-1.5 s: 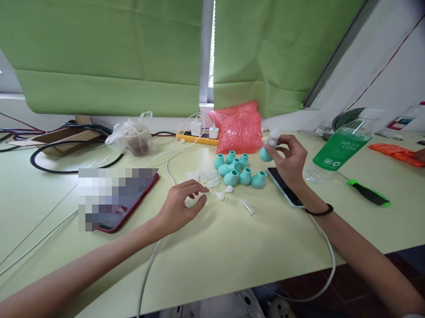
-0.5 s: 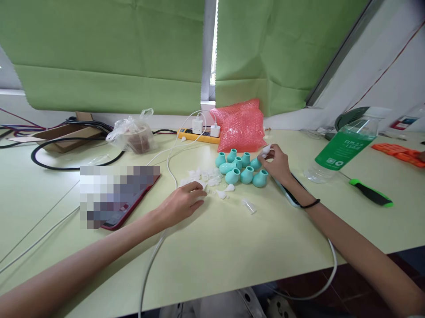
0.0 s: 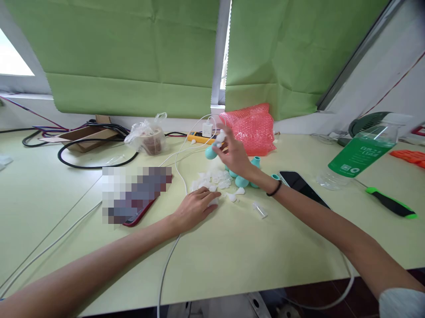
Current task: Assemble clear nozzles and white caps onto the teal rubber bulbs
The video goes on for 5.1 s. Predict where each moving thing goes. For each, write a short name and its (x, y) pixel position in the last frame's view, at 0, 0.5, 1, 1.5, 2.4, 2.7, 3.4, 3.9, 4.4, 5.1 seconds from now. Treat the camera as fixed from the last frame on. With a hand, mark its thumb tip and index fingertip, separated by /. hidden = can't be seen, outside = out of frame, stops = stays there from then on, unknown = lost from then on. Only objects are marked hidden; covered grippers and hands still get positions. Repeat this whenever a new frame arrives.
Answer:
teal bulb with nozzle and white cap: (213, 150) (202, 162) stops
left hand: (216, 205)/(220, 196) (211, 195)/(219, 192) (218, 208)/(217, 199) (221, 214)/(218, 205) (221, 215)/(218, 206) (221, 214)/(217, 206) (220, 212)/(216, 206) (220, 211)/(219, 205) stops
right hand: (215, 147)/(217, 126) (209, 160)/(206, 141) (225, 197)/(225, 198) (226, 201)/(222, 201) (224, 207)/(217, 201) (223, 208)/(217, 207) (225, 210)/(217, 204) (223, 214)/(218, 203) (225, 209)/(220, 205) (226, 207)/(221, 207)

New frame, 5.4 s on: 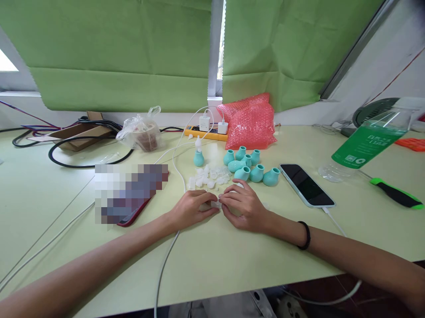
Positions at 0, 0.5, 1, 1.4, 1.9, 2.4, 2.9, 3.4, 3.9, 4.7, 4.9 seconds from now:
teal rubber bulb: (242, 174) (242, 174) (242, 174) (242, 174) (242, 175) (238, 182) (241, 197) (237, 203) stops
clear plastic nozzle: (216, 204) (216, 204) (220, 203) (219, 204) (218, 203) (214, 185) (220, 195) (219, 200) (221, 203) (222, 205) (223, 206)
left hand: (218, 209)/(218, 202) (219, 210)/(218, 203) (217, 209)/(220, 202) (218, 209)/(218, 205) (218, 208)/(220, 200) (211, 193)/(216, 181) (219, 199)/(221, 189) (225, 204)/(221, 206) (226, 207)/(218, 216) (224, 212)/(226, 204) (223, 213)/(227, 202)
right hand: (225, 205)/(220, 206) (224, 206)/(218, 207) (223, 208)/(219, 201) (223, 211)/(216, 203) (241, 176)/(248, 166) (236, 190)/(235, 183) (235, 199)/(230, 192) (233, 202)/(227, 198) (232, 202)/(229, 202) (229, 210)/(228, 203) (227, 213)/(228, 204)

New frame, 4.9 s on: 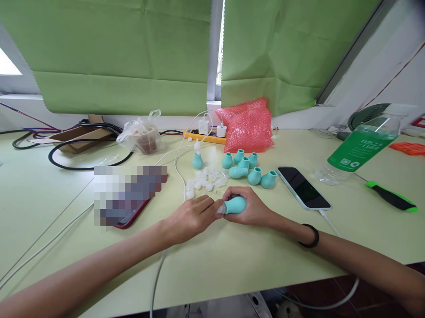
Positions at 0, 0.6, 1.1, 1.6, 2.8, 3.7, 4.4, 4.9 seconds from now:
teal rubber bulb: (235, 206) (234, 209) (242, 187) (240, 195) (238, 203) (239, 199) (216, 157) (208, 161)
clear plastic nozzle: (221, 208) (222, 211) (225, 182) (223, 191) (221, 202) (222, 198) (217, 142) (209, 151)
white cone cap: hidden hidden hidden (207, 189) (213, 201) (215, 196) (219, 131) (210, 145)
left hand: (221, 214)/(225, 204) (215, 216)/(226, 210) (208, 197)/(215, 181) (209, 194)/(212, 182) (213, 204)/(211, 208) (216, 200)/(215, 198) (199, 193)/(197, 181) (196, 195)/(199, 186)
right hand: (225, 215)/(226, 206) (224, 225)/(223, 214) (226, 190)/(232, 185) (225, 199)/(229, 191) (227, 209)/(227, 202) (223, 205)/(229, 200) (213, 151)/(215, 148) (211, 154)/(211, 136)

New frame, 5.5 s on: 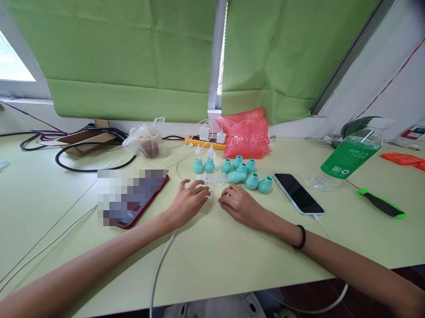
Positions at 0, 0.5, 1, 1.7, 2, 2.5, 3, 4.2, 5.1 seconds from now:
clear plastic nozzle: hidden (208, 199) (204, 199) (216, 210) (216, 211) (221, 215) (217, 212) (220, 213) (218, 208)
left hand: (206, 197)/(212, 196) (207, 201)/(212, 194) (210, 201)/(211, 191) (213, 213)/(218, 211) (214, 214)/(219, 205) (217, 219)/(217, 223) (211, 214)/(218, 211) (217, 217)/(220, 213) (219, 211)/(219, 207)
right hand: (223, 203)/(220, 205) (227, 203)/(220, 201) (227, 198)/(223, 198) (223, 207)/(220, 206) (223, 208)/(218, 205) (222, 209)/(219, 210) (225, 209)/(221, 208) (223, 210)/(220, 210) (225, 214)/(218, 206)

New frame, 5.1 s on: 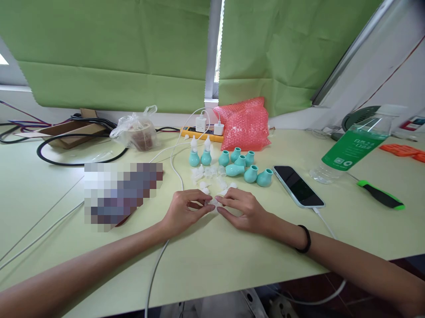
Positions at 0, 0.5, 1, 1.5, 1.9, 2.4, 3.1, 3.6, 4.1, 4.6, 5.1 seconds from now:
teal rubber bulb: (250, 174) (250, 174) (250, 174) (250, 174) (250, 174) (253, 172) (247, 168) (235, 200) (234, 205) stops
teal rubber bulb: (234, 170) (234, 170) (234, 170) (234, 170) (234, 170) (234, 170) (240, 177) (247, 180) stops
left hand: (215, 207)/(215, 203) (215, 206)/(215, 202) (214, 206)/(214, 203) (216, 209)/(216, 197) (217, 210)/(217, 199) (214, 206)/(212, 195) (214, 205)/(214, 191) (215, 206)/(216, 197) (219, 208)/(218, 200) (220, 209)/(219, 201) (220, 210)/(224, 205)
right hand: (221, 209)/(214, 202) (220, 209)/(214, 200) (218, 212)/(213, 196) (219, 209)/(216, 199) (219, 211)/(217, 201) (243, 173)/(250, 161) (254, 166)/(261, 162) (227, 201)/(227, 197) (228, 204)/(226, 201) (228, 204)/(227, 202) (229, 205)/(227, 204)

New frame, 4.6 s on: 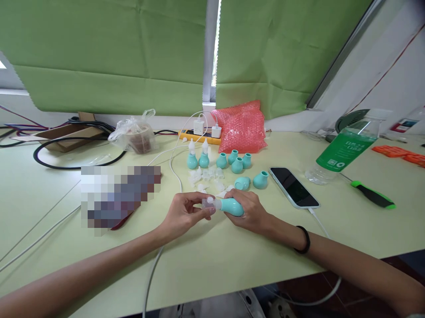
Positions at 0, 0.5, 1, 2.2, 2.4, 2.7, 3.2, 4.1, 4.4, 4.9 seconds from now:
teal rubber bulb: (232, 207) (232, 209) (230, 209) (239, 194) (237, 197) (236, 197) (234, 203) (234, 207) (234, 205) (236, 177)
clear plastic nozzle: (212, 204) (212, 207) (213, 210) (221, 189) (220, 192) (219, 193) (217, 203) (217, 206) (217, 203) (229, 168)
white cone cap: hidden hidden hidden (204, 192) (209, 191) (206, 193) (207, 202) (208, 205) (208, 203) (224, 159)
left hand: (217, 211)/(216, 202) (217, 212)/(222, 207) (214, 217)/(221, 208) (202, 195)/(212, 187) (208, 195)/(214, 185) (208, 198)/(209, 191) (206, 205)/(211, 203) (208, 210)/(215, 203) (208, 208)/(214, 202) (200, 182)/(205, 177)
right hand: (225, 206)/(224, 203) (227, 207)/(224, 206) (223, 219)/(224, 215) (229, 198)/(230, 195) (230, 201)/(230, 198) (231, 201)/(230, 198) (229, 204)/(227, 202) (228, 209)/(227, 206) (225, 209)/(225, 204) (227, 174)/(228, 167)

